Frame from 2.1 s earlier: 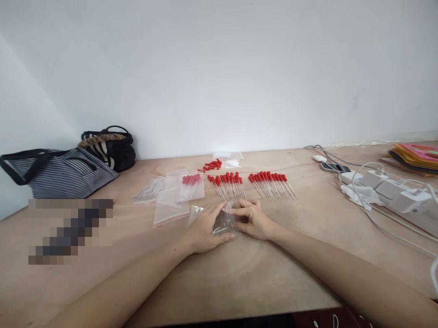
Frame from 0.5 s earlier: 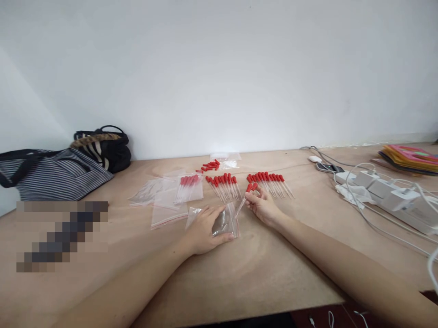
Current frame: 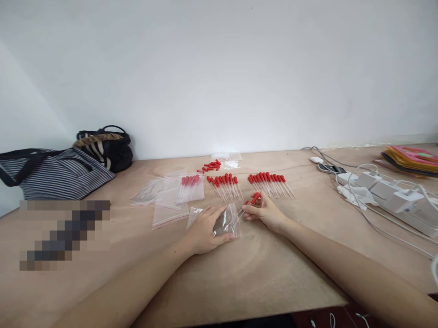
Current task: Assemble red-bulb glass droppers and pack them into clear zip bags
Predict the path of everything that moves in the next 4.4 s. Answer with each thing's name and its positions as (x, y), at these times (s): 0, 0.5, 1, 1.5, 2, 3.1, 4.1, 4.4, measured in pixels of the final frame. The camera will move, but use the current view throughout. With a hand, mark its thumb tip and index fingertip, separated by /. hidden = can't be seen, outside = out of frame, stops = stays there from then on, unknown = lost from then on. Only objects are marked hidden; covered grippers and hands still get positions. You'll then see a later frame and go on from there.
pair of red-bulb glass droppers: (248, 207) (235, 222) (234, 223) (239, 220) (224, 227) (225, 230) stops
red-bulb glass dropper: hidden hidden hidden hidden (238, 187) (241, 188) (256, 201) (240, 211)
right hand: (242, 205)/(251, 198) (240, 220)/(244, 215) (245, 214)/(239, 204) (255, 219)/(252, 217) (235, 222)/(237, 216) (238, 191)/(238, 186) (256, 194)/(261, 193) (248, 199)/(249, 201)

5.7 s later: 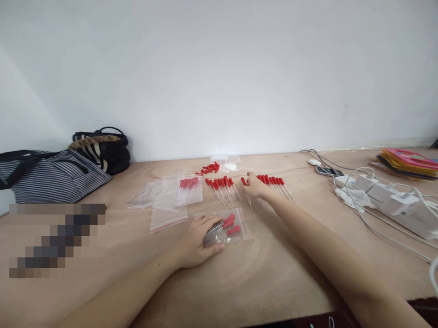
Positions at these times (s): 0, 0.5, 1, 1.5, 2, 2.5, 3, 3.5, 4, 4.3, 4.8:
red-bulb glass dropper: (246, 191) (260, 204) (243, 220) (231, 234) (225, 234) (226, 236) (226, 234) (225, 234) (223, 232) (223, 230) (222, 228)
red-bulb glass dropper: hidden (234, 187) (234, 187) (234, 187) (243, 187) (244, 187) (254, 212) (252, 223) (248, 232) (241, 231) (234, 230)
left hand: (223, 246)/(224, 220) (223, 244)/(223, 219) (223, 244)/(224, 219) (224, 241)/(225, 220) (223, 244)/(225, 219) (223, 246)/(224, 221) (223, 243)/(225, 219) (224, 243)/(226, 219) (229, 240)/(228, 217) (231, 238)/(229, 217) (221, 239)/(219, 214)
right hand: (246, 187)/(248, 174) (257, 199)/(259, 192) (252, 213)/(250, 210) (240, 235)/(238, 235) (241, 192)/(242, 191) (242, 184)/(242, 173) (253, 206)/(253, 201) (255, 221)/(257, 217) (253, 236)/(262, 231) (245, 235)/(252, 233) (244, 231)/(240, 229)

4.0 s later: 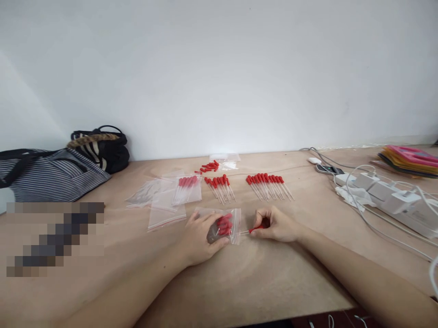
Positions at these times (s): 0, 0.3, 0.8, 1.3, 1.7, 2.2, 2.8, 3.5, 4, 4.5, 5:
clear zip bag: (219, 225) (219, 223) (218, 222) (219, 222) (218, 220) (219, 221) (222, 223) (232, 235) (248, 206) (241, 205) (235, 202)
pair of red-bulb glass droppers: (221, 228) (222, 226) (220, 224) (221, 224) (220, 222) (221, 223) (225, 224) (234, 235) (250, 210) (242, 207) (235, 204)
red-bulb glass dropper: (246, 231) (239, 230) (231, 229) (224, 230) (222, 228) (223, 228) (226, 231) hidden hidden hidden hidden
left hand: (227, 239)/(226, 216) (229, 237)/(228, 216) (219, 238)/(217, 212) (221, 235)/(218, 213) unknown
right hand: (251, 235)/(261, 230) (243, 234)/(251, 232) (242, 230)/(239, 228) (234, 234)/(235, 230) (234, 225)/(233, 226) (234, 225)/(235, 227) (238, 225)/(246, 227) (235, 221)/(241, 227) (262, 200)/(264, 208) (257, 217)/(258, 204) (254, 213)/(254, 215)

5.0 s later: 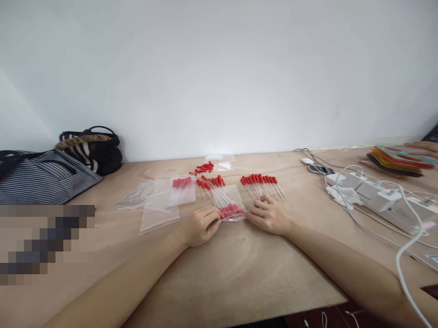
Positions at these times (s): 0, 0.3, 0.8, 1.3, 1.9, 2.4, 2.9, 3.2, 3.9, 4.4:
clear zip bag: (229, 203) (228, 203) (228, 204) (225, 205) (225, 204) (226, 204) (226, 204) (227, 204) (221, 203) (220, 210)
pair of red-bulb glass droppers: (229, 206) (228, 205) (228, 207) (225, 206) (225, 205) (226, 205) (226, 205) (226, 205) (221, 205) (219, 212)
left hand: (220, 220)/(222, 224) (220, 221)/(222, 219) (219, 221)/(220, 224) (222, 222)/(224, 224) (221, 220)/(224, 222) (216, 219)/(219, 222) (216, 218)/(218, 223) (214, 219)/(218, 220) (211, 219)/(216, 223) (207, 216)/(217, 212)
right hand: (248, 214)/(248, 216) (246, 214)/(251, 219) (243, 216)/(244, 219) (233, 218)/(236, 222) (239, 215)/(239, 219) (237, 215)/(237, 218) (233, 216)/(233, 217) (230, 217)/(230, 218) (234, 213)/(233, 216) (238, 213)/(237, 215)

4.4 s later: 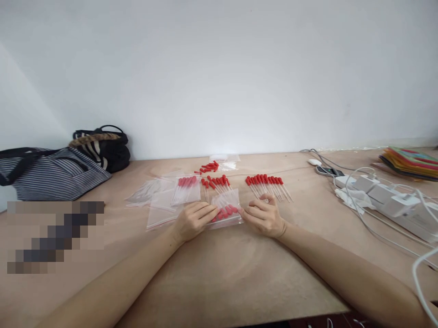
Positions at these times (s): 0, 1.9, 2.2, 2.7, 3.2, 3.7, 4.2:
clear zip bag: (224, 209) (168, 195) stops
clear zip bag: (144, 193) hidden (140, 164) (202, 234) (204, 234) (216, 246) (219, 240)
clear zip bag: (147, 191) hidden (152, 170) (200, 207) (167, 199) (159, 197) (159, 197)
right hand: (243, 212)/(242, 214) (245, 205)/(241, 203) (246, 202)/(241, 201) (244, 204)/(240, 202) (239, 226)/(227, 233) (240, 217)/(230, 218) (244, 207)/(238, 207)

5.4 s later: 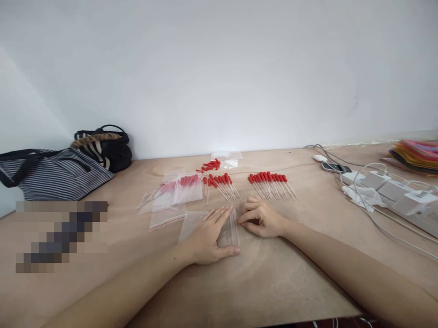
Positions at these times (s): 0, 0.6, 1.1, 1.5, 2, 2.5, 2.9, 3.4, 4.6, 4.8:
red-bulb glass dropper: (209, 189) (209, 189) (209, 189) (209, 189) (209, 187) (219, 183) (229, 183) (255, 200) (222, 233) (219, 233)
left hand: (240, 253)/(233, 210) (238, 244)/(231, 208) (229, 241)/(226, 207) (226, 241)/(227, 209) (219, 245)/(223, 214) (221, 245)/(224, 213) (227, 257)/(225, 211) (227, 248)/(223, 209) (233, 246)/(232, 208) (233, 246)/(231, 208)
right hand: (245, 225)/(237, 226) (243, 238)/(224, 236) (241, 240)/(222, 228) (229, 193)/(222, 190) (204, 189)/(205, 185) (218, 182)/(218, 180) (223, 176)/(223, 173) (260, 180)/(261, 184) (227, 227)/(232, 219) (228, 221)/(233, 215)

